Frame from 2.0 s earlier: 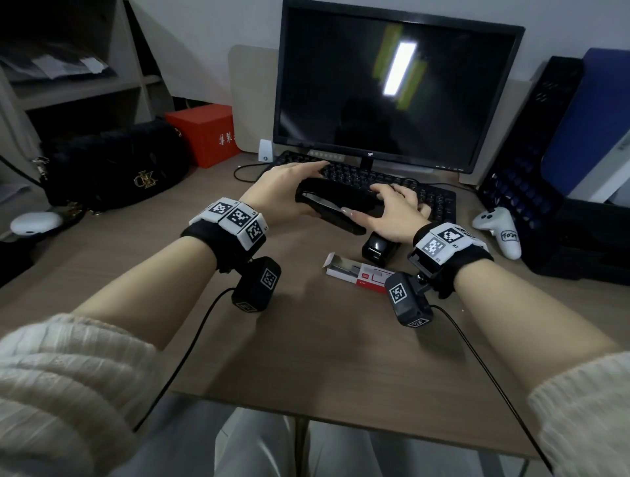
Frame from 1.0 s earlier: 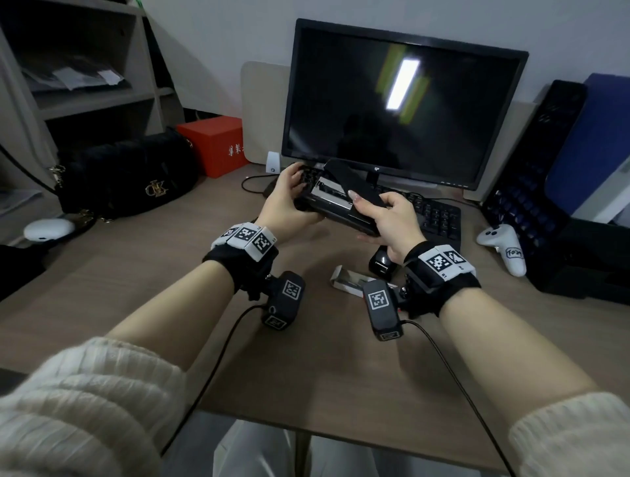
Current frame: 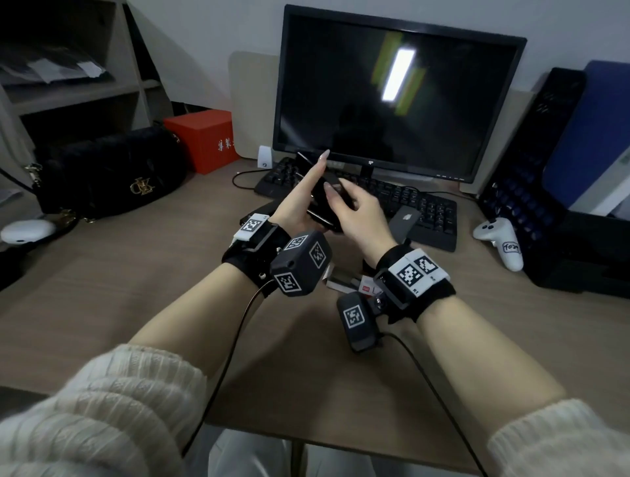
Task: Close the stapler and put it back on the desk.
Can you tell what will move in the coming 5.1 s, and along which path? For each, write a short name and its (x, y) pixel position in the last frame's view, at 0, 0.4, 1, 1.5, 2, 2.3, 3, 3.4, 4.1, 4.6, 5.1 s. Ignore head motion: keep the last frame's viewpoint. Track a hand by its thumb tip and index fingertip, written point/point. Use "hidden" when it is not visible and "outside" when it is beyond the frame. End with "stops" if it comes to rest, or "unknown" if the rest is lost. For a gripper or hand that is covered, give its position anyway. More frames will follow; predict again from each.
large black stapler with sliding metal tray: (320, 194) (316, 198) (322, 204) (321, 202) (319, 203) (319, 205) (319, 206) (311, 209) (301, 218) (299, 225) (290, 221)
left hand: (329, 158)/(348, 176) (325, 173)/(336, 175) (328, 182)/(341, 176) (332, 182)/(341, 187) (330, 183)/(341, 183) (332, 184)/(343, 196) (331, 185)/(342, 191) (327, 188)/(335, 194) (312, 194)/(328, 193) (303, 200)/(326, 203) (295, 204)/(314, 205)
right hand: (325, 180)/(329, 179) (355, 208)/(330, 198) (334, 224)/(328, 201) (338, 226)/(331, 199) (338, 226)/(331, 206) (337, 227)/(330, 206) (336, 227)/(327, 207) (341, 218)/(330, 206) (346, 184)/(353, 185) (336, 195)/(326, 216) (329, 196)/(322, 221)

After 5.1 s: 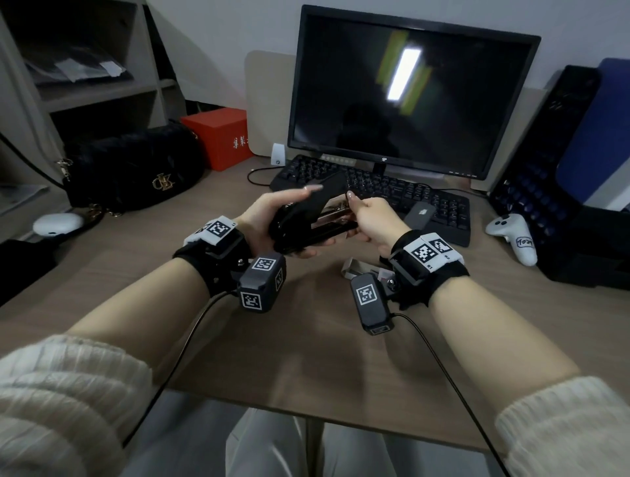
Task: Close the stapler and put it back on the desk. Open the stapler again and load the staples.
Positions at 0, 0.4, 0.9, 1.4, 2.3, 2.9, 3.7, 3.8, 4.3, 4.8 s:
large black stapler with sliding metal tray: (312, 214) (314, 218) (310, 220) (298, 224) (300, 227) (296, 221) stops
red and white staple box: (368, 270) (368, 270) (368, 270) (368, 270) (368, 270) (368, 270) (369, 284) (359, 281) stops
left hand: (320, 197)/(335, 199) (327, 229)/(325, 219) (317, 233)/(314, 220) (297, 240)/(298, 224) (303, 238)/(300, 201) (369, 269)/(363, 235) (338, 287)/(334, 266) (326, 285)/(324, 264) (320, 290)/(318, 262) (323, 295)/(321, 263)
right hand: (347, 191)/(339, 216) (348, 199)/(341, 220) (358, 212)/(358, 231) (366, 225)/(365, 235) (355, 214)/(362, 228) (374, 231)/(375, 232) (352, 291)/(340, 264) (346, 290)/(337, 266) (332, 283)/(326, 267) (328, 292)/(322, 283)

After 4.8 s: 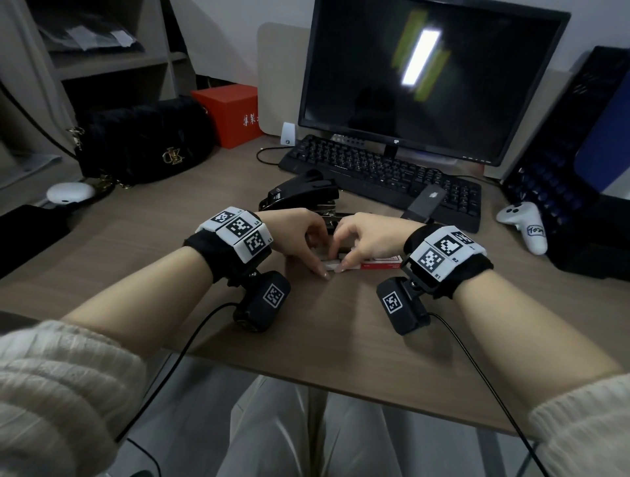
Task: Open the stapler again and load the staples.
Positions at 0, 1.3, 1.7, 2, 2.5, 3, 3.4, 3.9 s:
strip of silver staples: hidden hidden hidden (342, 239) (348, 211) (342, 214) stops
right hand: (333, 269)/(328, 261) (330, 268)/(328, 264) (333, 272)/(333, 265) (342, 245)/(338, 235) (348, 217)/(347, 206) (342, 222)/(339, 212) stops

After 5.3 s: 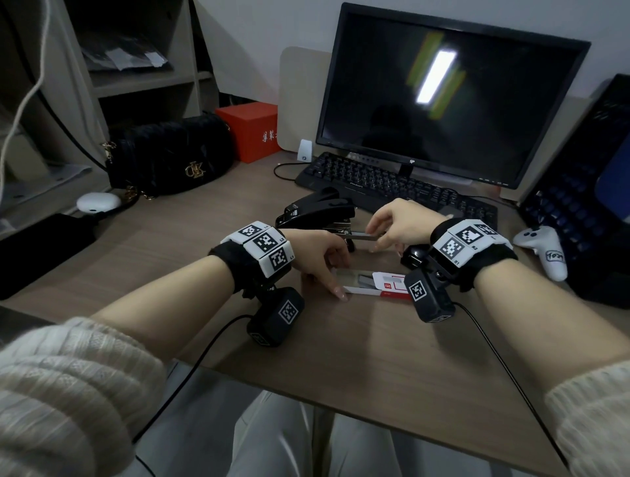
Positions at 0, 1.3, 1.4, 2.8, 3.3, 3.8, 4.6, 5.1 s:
short strip of silver staples: hidden hidden hidden hidden hidden (363, 285) (372, 265) (373, 223)
left hand: (346, 293)/(348, 263) (349, 296)/(342, 259) (350, 297)/(342, 260) (354, 294)/(336, 271) stops
right hand: (374, 250)/(369, 237) (369, 273)/(362, 263) (369, 274)/(362, 263) (372, 287)/(354, 279) (372, 286)/(357, 281) (362, 285)/(357, 282) (363, 257)/(357, 261) (366, 217)/(373, 220)

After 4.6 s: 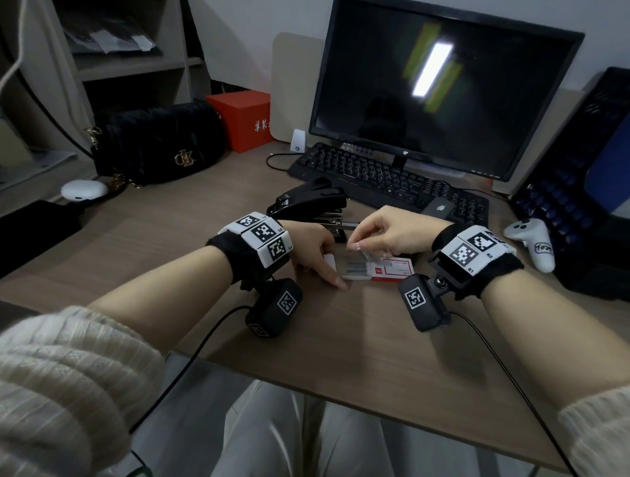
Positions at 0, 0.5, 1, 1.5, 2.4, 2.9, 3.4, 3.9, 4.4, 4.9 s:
red and white staple box: (373, 269) (373, 268) (374, 269) (374, 269) (374, 268) (374, 268) (373, 268) (369, 273) (361, 272) (361, 272)
short strip of silver staples: (363, 255) (365, 213) (367, 223) (365, 224) (371, 224) (367, 225) hidden hidden hidden hidden
left hand: (345, 284)/(329, 263) (344, 284)/(329, 262) (344, 284)/(328, 263) (343, 283)/(329, 260) (342, 283)/(330, 260) (343, 282)/(330, 259) (343, 283)/(330, 259) (345, 264)/(333, 242) (340, 208)/(319, 188) (329, 215)/(312, 213)
right hand: (354, 247)/(348, 251) (358, 207)/(365, 210) (360, 217)/(369, 218) (362, 217)/(369, 219) (369, 215)/(372, 220) (364, 217)/(371, 222) (364, 206)/(369, 223) (384, 197)/(384, 214) (373, 212)/(378, 225) (359, 216)/(360, 223)

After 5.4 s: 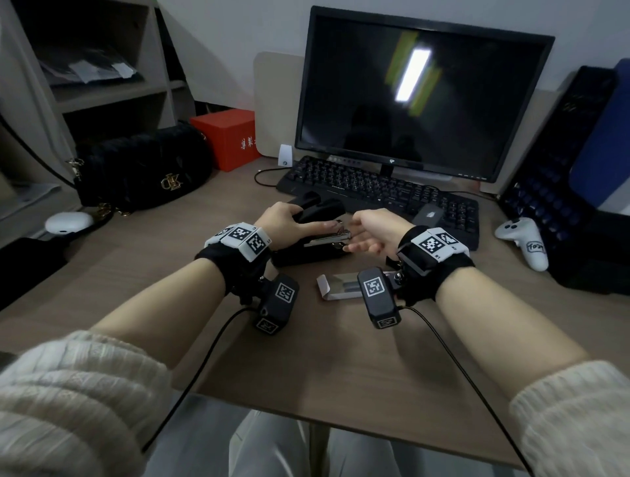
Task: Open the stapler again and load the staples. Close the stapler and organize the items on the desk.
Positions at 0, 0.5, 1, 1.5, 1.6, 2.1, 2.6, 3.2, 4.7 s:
large black stapler with sliding metal tray: (313, 233) (314, 231) (313, 231) (316, 233) (317, 233) (339, 235) (349, 237) stops
slim black stapler: (305, 201) (305, 201) (305, 201) (305, 201) (305, 201) (305, 201) (305, 201) (295, 214) (313, 285)
left hand: (335, 222)/(312, 231) (336, 217)/(316, 227) (335, 215)/(314, 227) (338, 219)/(314, 230) (339, 222)/(316, 230) (354, 229)/(344, 217) (321, 185)/(321, 181) (293, 223)/(286, 213) (306, 306)/(309, 282)
right hand: (357, 222)/(348, 232) (355, 223)/(344, 233) (355, 223)/(340, 235) (353, 221)/(341, 232) (350, 221)/(336, 234) (363, 217)/(350, 226) (366, 218)/(357, 225) (366, 220)/(362, 227) (339, 238)/(327, 257)

